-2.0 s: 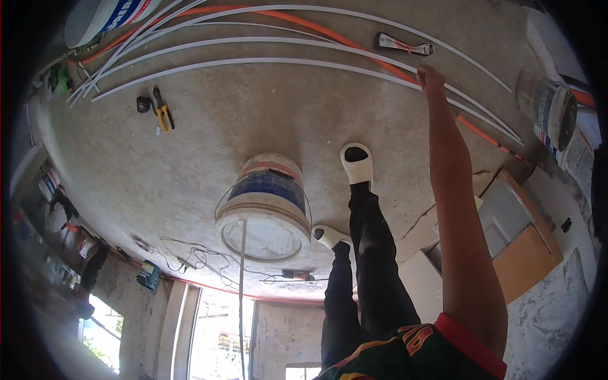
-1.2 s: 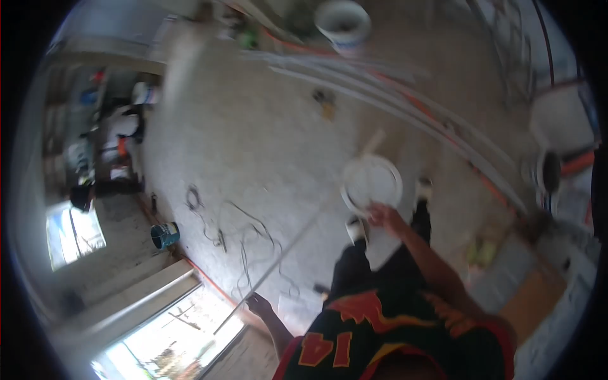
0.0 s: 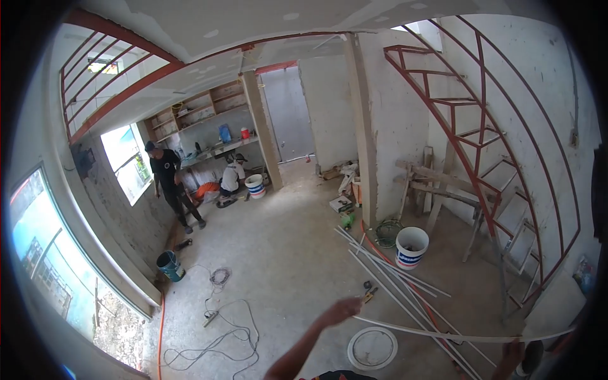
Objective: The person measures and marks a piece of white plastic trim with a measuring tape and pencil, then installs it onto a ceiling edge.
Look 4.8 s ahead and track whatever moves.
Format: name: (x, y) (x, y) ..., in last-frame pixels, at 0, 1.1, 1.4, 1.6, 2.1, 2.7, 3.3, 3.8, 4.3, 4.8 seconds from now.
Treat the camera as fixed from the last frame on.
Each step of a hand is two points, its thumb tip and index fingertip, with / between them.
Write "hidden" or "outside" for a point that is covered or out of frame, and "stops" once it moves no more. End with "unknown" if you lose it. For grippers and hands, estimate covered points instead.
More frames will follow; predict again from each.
long white plastic trim strip: (442, 336) (537, 328) (537, 325) (537, 323) (533, 322) (502, 292) (484, 285) (471, 279) (451, 277) (447, 278)
left hand: (356, 311)/(358, 303) outside outside outside outside (295, 215)/(300, 216) unknown

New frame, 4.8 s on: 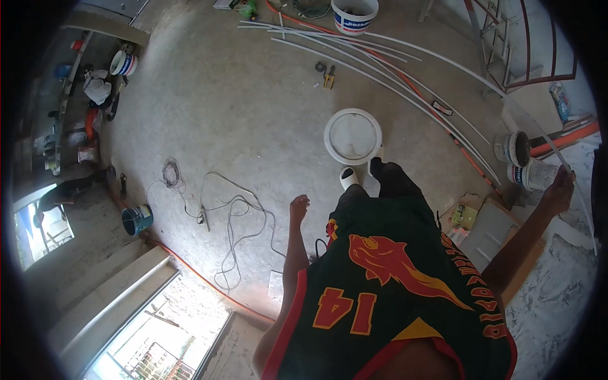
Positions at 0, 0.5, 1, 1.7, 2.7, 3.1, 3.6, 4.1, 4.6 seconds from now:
long white plastic trim strip: (494, 87) (497, 71) (471, 55) (405, 30) hidden hidden hidden hidden hidden
left hand: (306, 199)/(307, 197) (299, 188)/(300, 184) (302, 178)/(301, 174) (291, 30)/(296, 25) unknown
right hand: (565, 171)/(566, 174) (567, 156)/(570, 156) (565, 146)/(564, 142) (574, 141)/(572, 133) unknown

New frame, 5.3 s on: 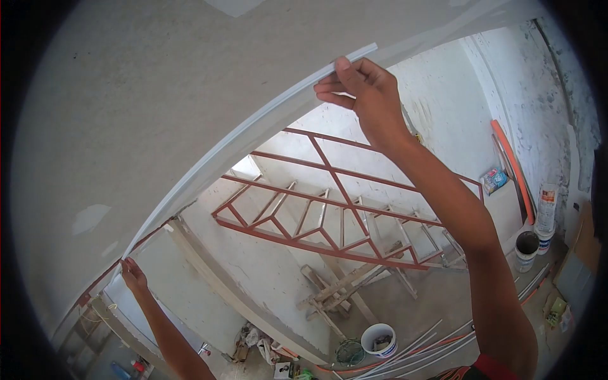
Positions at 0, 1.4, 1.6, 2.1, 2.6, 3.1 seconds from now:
long white plastic trim strip: (207, 158) hidden hidden hidden (187, 140) (182, 141)

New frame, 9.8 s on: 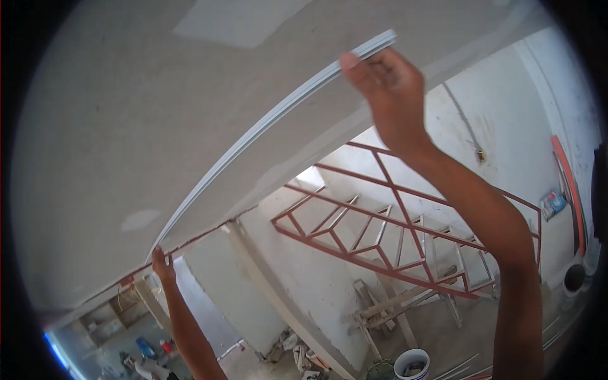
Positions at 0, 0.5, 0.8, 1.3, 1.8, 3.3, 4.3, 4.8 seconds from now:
long white plastic trim strip: (230, 154) (223, 144) (222, 135) (215, 153) (215, 156) (190, 205) (193, 205) (195, 199)
right hand: (345, 59)/(348, 71) (340, 45)/(346, 58) (339, 45)/(348, 57) (328, 48)/(338, 64) (329, 50)/(343, 64) (326, 94)/(326, 90) (332, 91)/(332, 89) (343, 85)/(342, 83)

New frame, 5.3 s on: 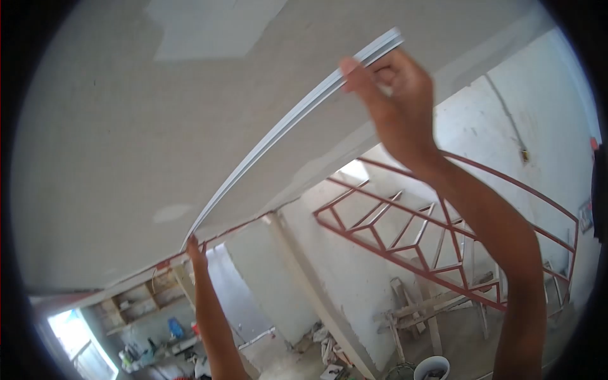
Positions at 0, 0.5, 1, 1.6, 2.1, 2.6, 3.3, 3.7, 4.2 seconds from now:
long white plastic trim strip: (254, 155) (242, 152) (241, 151) (241, 149) (230, 166) (217, 187) (223, 180) (239, 162) (248, 155)
right hand: (345, 66)/(359, 80) (331, 51)/(348, 67) (328, 49)/(344, 63) (329, 51)/(349, 66) (318, 56)/(334, 67) (322, 57)/(338, 68) (314, 52)/(332, 73) (336, 64)/(352, 58) (325, 68)/(344, 61)

